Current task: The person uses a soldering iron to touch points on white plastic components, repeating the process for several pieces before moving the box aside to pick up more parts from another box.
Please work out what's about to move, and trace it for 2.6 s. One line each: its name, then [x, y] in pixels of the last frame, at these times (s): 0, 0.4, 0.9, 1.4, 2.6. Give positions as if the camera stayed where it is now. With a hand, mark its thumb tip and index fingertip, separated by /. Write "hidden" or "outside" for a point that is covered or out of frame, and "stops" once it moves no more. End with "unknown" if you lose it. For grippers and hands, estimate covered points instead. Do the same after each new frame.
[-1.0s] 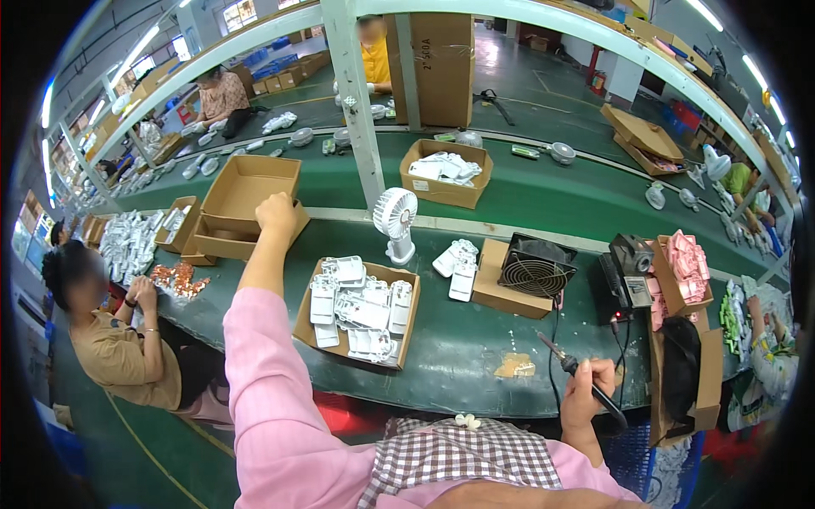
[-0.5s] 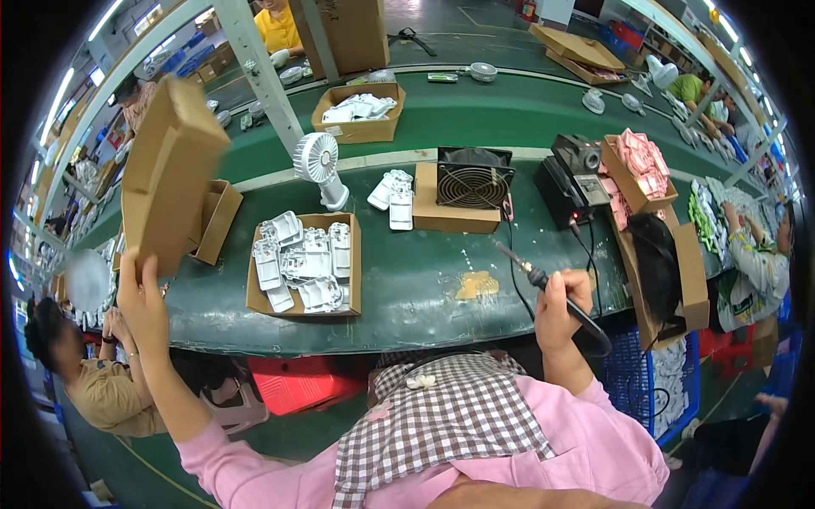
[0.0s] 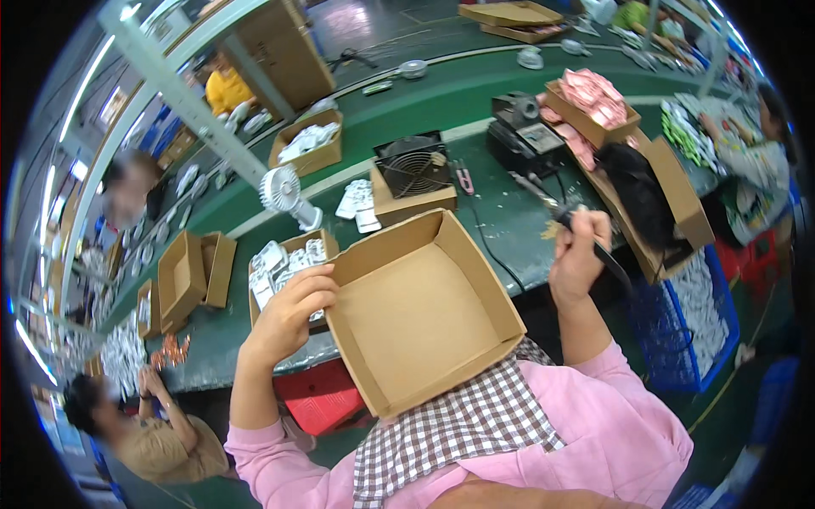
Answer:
empty shallow cardboard box: [423, 313] [425, 288] stops
black soldering iron: [576, 227] [517, 258] [471, 279] [473, 279] [475, 284]
left hand: [314, 311]/[331, 303] [373, 288]/[396, 275] outside [394, 499]/[365, 489] [271, 284]/[256, 289]
right hand: [582, 209]/[578, 225] [506, 247]/[513, 249] [459, 284]/[464, 275] stops

